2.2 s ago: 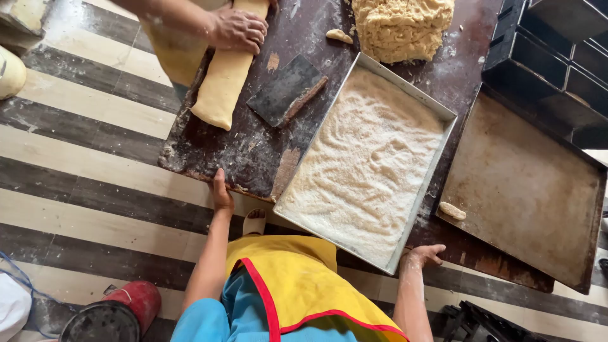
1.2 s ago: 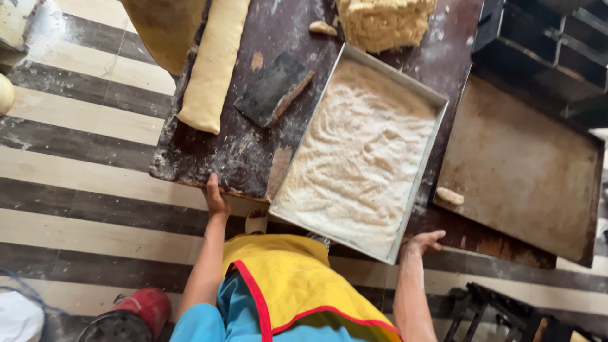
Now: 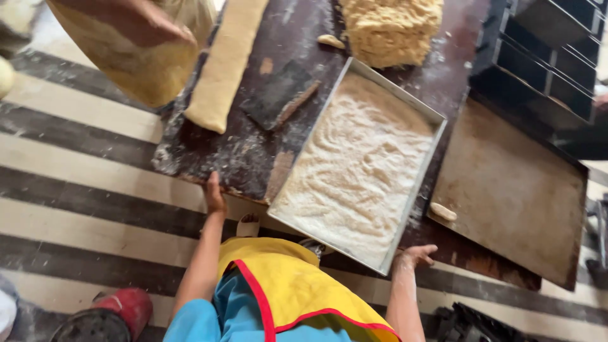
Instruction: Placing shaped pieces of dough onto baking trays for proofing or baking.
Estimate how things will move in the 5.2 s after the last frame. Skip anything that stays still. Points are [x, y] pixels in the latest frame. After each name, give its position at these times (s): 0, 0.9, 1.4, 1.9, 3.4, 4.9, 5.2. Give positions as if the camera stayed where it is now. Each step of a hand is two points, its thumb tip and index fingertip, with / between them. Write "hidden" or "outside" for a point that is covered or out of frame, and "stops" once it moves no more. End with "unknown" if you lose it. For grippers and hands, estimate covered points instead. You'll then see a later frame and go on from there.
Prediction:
right hand: [437, 248]/[431, 259] [431, 240]/[425, 252] [437, 235]/[433, 249] stops

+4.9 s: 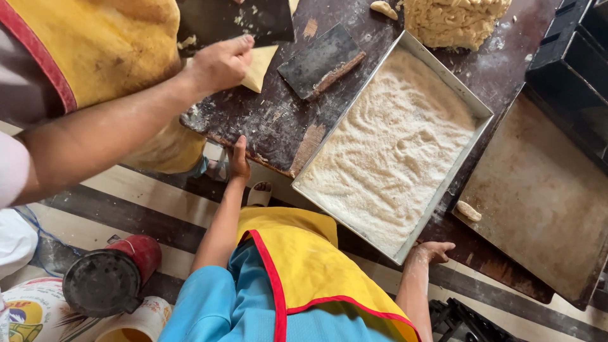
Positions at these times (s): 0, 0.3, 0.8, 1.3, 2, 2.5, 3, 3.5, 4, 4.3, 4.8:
right hand: [458, 246]/[448, 258] [458, 245]/[448, 257] [458, 244]/[448, 256] [453, 248]/[442, 257] [454, 247]/[446, 257] [453, 251]/[443, 262] [452, 243]/[445, 244] [451, 234]/[441, 248] stops

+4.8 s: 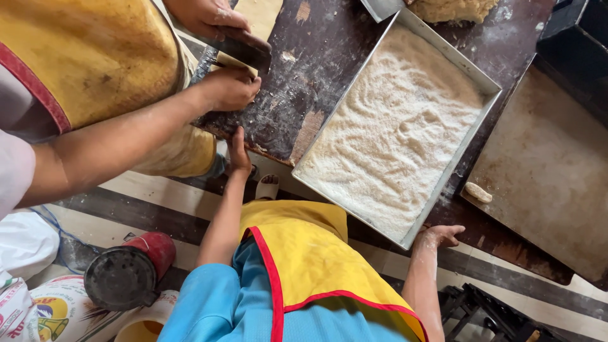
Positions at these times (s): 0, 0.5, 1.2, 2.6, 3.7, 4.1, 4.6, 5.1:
small dough strip: hidden hidden hidden [335, 152] [491, 175] [483, 158] [491, 179] [491, 179]
left hand: [238, 129]/[238, 122] [233, 130]/[232, 121] [267, 223]/[263, 221] [316, 268]/[318, 266] [353, 245]/[347, 243] [353, 251]/[346, 250] [350, 238]/[341, 233] [371, 222]/[368, 213]
right hand: [468, 229]/[458, 236] [463, 224]/[453, 235] [375, 240]/[374, 235] [332, 155]/[339, 146] [493, 187]/[502, 171] [483, 164]/[489, 155] [507, 169]/[510, 157] [380, 183]/[373, 178]

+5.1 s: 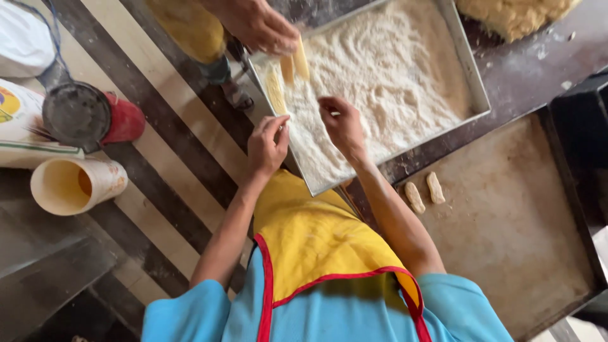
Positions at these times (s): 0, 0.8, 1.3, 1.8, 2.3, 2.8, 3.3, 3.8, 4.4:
small dough strip: hidden [271, 70] [338, 86] [461, 165] [450, 168] [434, 172] [431, 168] [424, 175] [424, 175]
small dough strip: hidden [298, 74] [434, 192] [468, 237] [471, 167] [472, 166] [472, 166] [461, 170] [455, 167]
left hand: [285, 126]/[287, 117] [273, 70]/[267, 59] [343, 82]/[340, 73] [456, 170]/[462, 164] [426, 171]/[439, 164] [427, 162]/[441, 163] [428, 159]/[438, 160] [445, 159]/[472, 156] [445, 158]/[461, 151]
right hand: [322, 108]/[319, 101] [298, 66]/[308, 68] [436, 189]/[439, 183] [471, 237]/[472, 233] [466, 180]/[472, 171] [434, 180]/[448, 173] [437, 180]/[450, 170] [455, 178]/[477, 172] [464, 177]/[470, 171]

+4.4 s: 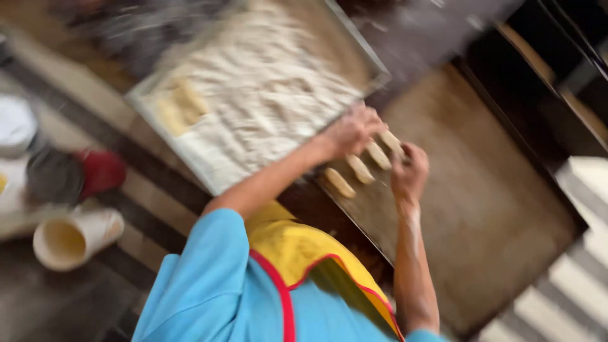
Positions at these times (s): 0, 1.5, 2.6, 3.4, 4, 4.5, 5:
small dough strip: [193, 97] [216, 115] [424, 123] [411, 142] stops
small dough strip: [171, 117] [163, 114] [380, 111] [433, 126] [429, 123] stops
left hand: [368, 139]/[382, 127] [160, 106]/[155, 102] [394, 108]/[389, 100] [417, 122]/[442, 120] [416, 123]/[432, 113] [402, 133]/[408, 127] [388, 146]/[397, 139]
right hand: [396, 152]/[401, 144] [222, 96]/[220, 100] [418, 131]/[435, 114] [442, 155]/[455, 147] [430, 140]/[443, 125] [409, 146]/[422, 136] [396, 157]/[407, 143]

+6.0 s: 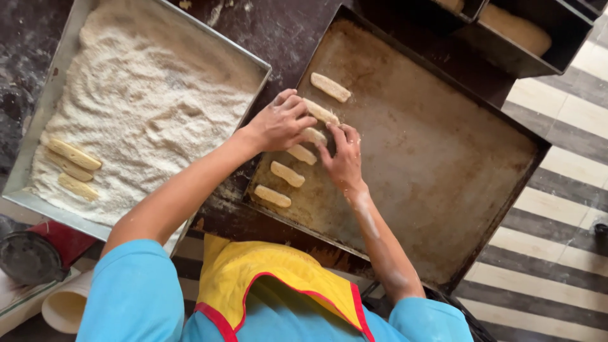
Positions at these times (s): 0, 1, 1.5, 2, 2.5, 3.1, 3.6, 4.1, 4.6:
small dough strip: hidden [54, 150] [71, 158] [72, 147] [291, 154] [388, 60] [388, 60] [388, 60] [380, 64]
small dough strip: [78, 187] [78, 187] [80, 200] [75, 211] [161, 171] [349, 35] [392, 46] stops
left hand: [307, 132]/[312, 118] [240, 168]/[239, 154] [79, 200]/[58, 192] [76, 214]/[68, 204] [145, 152]/[154, 151] [354, 45]/[363, 28] [374, 39]/[398, 31] [369, 38]/[384, 25] [362, 71]/[364, 59]
right hand: [321, 143]/[330, 121] [293, 152]/[289, 142] [84, 148]/[76, 136] [63, 148]/[81, 136] [296, 144]/[297, 133] [412, 83]/[409, 62] [424, 96]/[425, 88] [399, 56]/[406, 39] [379, 79]/[384, 62]

